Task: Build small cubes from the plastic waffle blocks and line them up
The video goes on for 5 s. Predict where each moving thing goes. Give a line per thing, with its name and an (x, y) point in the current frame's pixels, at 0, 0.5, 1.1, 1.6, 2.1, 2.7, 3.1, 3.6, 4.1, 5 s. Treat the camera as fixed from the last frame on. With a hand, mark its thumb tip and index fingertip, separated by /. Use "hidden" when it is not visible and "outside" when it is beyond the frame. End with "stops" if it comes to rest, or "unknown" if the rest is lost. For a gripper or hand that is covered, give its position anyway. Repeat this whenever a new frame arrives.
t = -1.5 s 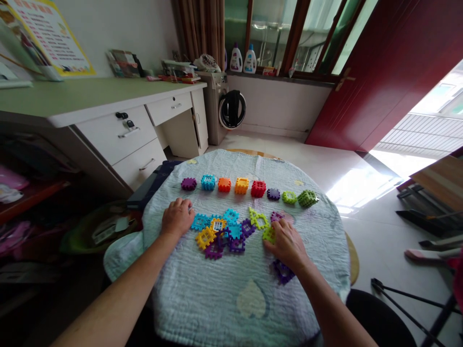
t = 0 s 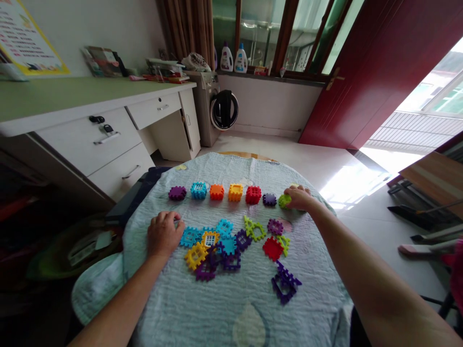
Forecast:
lime green square waffle block: (257, 231) (257, 231) (257, 231) (257, 231) (257, 231) (258, 231) (259, 237) (288, 203) stops
right hand: (288, 205)/(284, 196) (287, 207)/(283, 194) (298, 246)/(292, 235) (302, 243)/(293, 237) (301, 241)/(293, 237) (262, 240)/(256, 223) (256, 245)/(255, 230) (288, 210)/(286, 199) (289, 204)/(286, 195) (237, 271)/(231, 253)

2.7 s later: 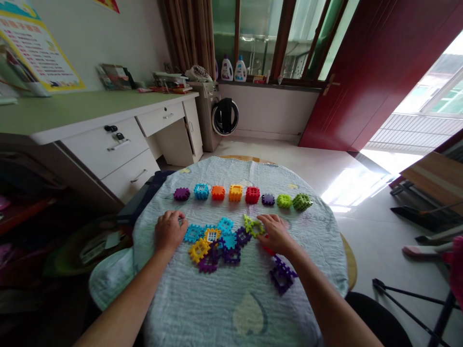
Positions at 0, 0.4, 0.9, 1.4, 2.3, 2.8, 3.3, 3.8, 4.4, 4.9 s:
lime green square waffle block: (257, 228) (258, 234) (286, 202) stops
dark purple square waffle block: (231, 254) (231, 254) (231, 254) (231, 254) (231, 254) (239, 258) (243, 240) (254, 238) (242, 235) (243, 238)
right hand: (260, 236)/(255, 221) (255, 241)/(254, 227) (285, 209)/(283, 198) (287, 203)/(284, 195) (237, 264)/(231, 248) (244, 268)/(235, 250) (249, 250)/(237, 231) (259, 250)/(250, 229) (243, 246)/(238, 231) (242, 249)/(240, 236)

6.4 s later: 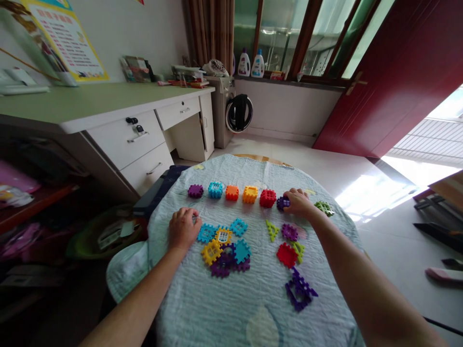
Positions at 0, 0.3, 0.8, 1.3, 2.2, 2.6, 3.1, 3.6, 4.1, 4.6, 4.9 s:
solid turquoise waffle block: (242, 252) (242, 252) (242, 252) (242, 252) (253, 256) (257, 258) (259, 257) stops
dark purple open-frame waffle block: (226, 259) (226, 259) (226, 259) (226, 259) (226, 259) (226, 259) (226, 259) (223, 267) (226, 284) stops
left hand: (196, 218)/(197, 216) (196, 218)/(197, 216) (196, 218)/(196, 216) (196, 219)/(197, 217) (196, 219)/(197, 217) (196, 219)/(197, 217) (206, 234)/(209, 225) (203, 273)/(215, 247) (215, 258)/(216, 237) (215, 254)/(209, 233) (212, 251)/(206, 236)
right hand: (285, 209)/(283, 199) (284, 208)/(282, 200) (288, 230)/(283, 214) (265, 274)/(259, 272) (257, 265)/(253, 266) (260, 250)/(258, 253) (248, 269)/(241, 258) (235, 283)/(220, 256) (243, 267)/(234, 256) (230, 244)/(227, 237) (237, 249)/(229, 248)

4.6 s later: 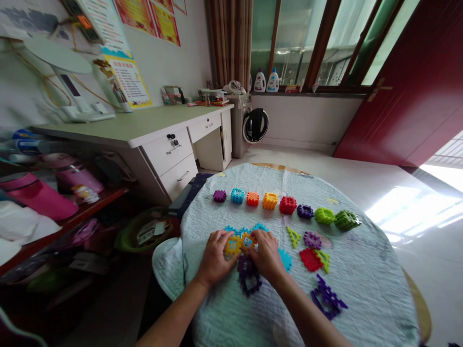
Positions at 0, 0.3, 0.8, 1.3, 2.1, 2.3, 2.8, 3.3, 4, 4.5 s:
yellow open-frame waffle block: (233, 246) (232, 245) (251, 244) (251, 246) (253, 239) (264, 216) (273, 194) stops
yellow waffle block with white window: (247, 242) (246, 239) (254, 242) (254, 248) (256, 242) (265, 218) (274, 197) (273, 198) (273, 197) hidden
left hand: (241, 253)/(235, 233) (238, 250)/(232, 235) (255, 255)/(260, 238) (248, 256)/(258, 243) (253, 251)/(256, 239) (263, 225)/(266, 213) (273, 201)/(274, 192) (271, 204)/(273, 196) (257, 206)/(257, 189) (233, 243)/(241, 224)
right hand: (253, 246)/(250, 239) (260, 250)/(253, 249) (290, 273)/(278, 263) (290, 274)/(278, 265) (291, 273)/(280, 264) (291, 273)/(279, 265) (293, 274)/(283, 268) (293, 274)/(285, 271) (290, 274)/(283, 274) (276, 286)/(272, 290)

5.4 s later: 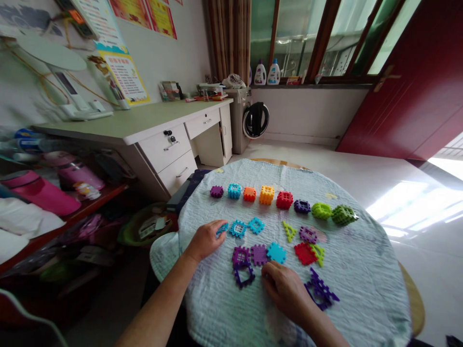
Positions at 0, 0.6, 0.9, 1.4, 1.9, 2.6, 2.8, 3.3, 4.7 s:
turquoise waffle block with white window: (238, 228) (238, 228) (241, 228) (237, 222) (238, 222) (238, 221) (226, 223) (225, 234) (237, 187)
turquoise open-frame waffle block: (221, 229) (223, 235) (224, 239) (224, 239) (224, 239) (224, 239) (224, 239) (225, 238) (237, 189)
left hand: (224, 232)/(229, 224) (232, 234)/(236, 221) (240, 234)/(243, 228) (239, 215)/(242, 216) (240, 230)/(244, 216) (239, 228)/(243, 211) (228, 231)/(232, 214) (225, 245)/(230, 225) (233, 193)/(241, 181)

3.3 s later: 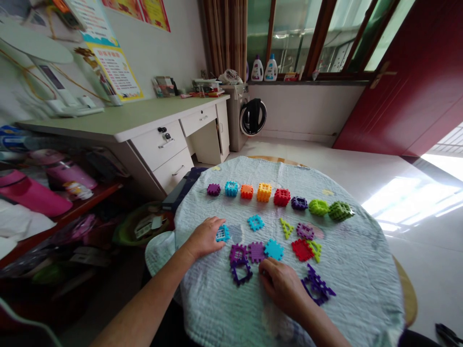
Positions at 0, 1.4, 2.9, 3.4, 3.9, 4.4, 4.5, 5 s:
solid turquoise waffle block: (273, 251) (273, 251) (273, 251) (273, 250) (266, 228) (254, 221) (254, 220) (247, 203)
turquoise waffle block with white window: (221, 232) (234, 184) stops
turquoise open-frame waffle block: (221, 236) (234, 187) (232, 187) hidden hidden hidden hidden hidden
turquoise open-frame waffle block: (256, 223) (256, 223) (256, 223) (256, 223) (256, 223) (253, 223) (253, 223) (247, 206)
left hand: (222, 242)/(227, 223) (230, 190)/(238, 179) (239, 227)/(247, 221) (230, 221)/(235, 217) (232, 226)/(236, 217) (229, 224)/(231, 218) stops
right hand: (266, 278)/(261, 279) (266, 277)/(262, 280) (271, 272)/(265, 276) (270, 259)/(270, 242) (260, 234)/(265, 222) (250, 226)/(257, 221) (251, 225)/(257, 221) (246, 209)/(246, 198)

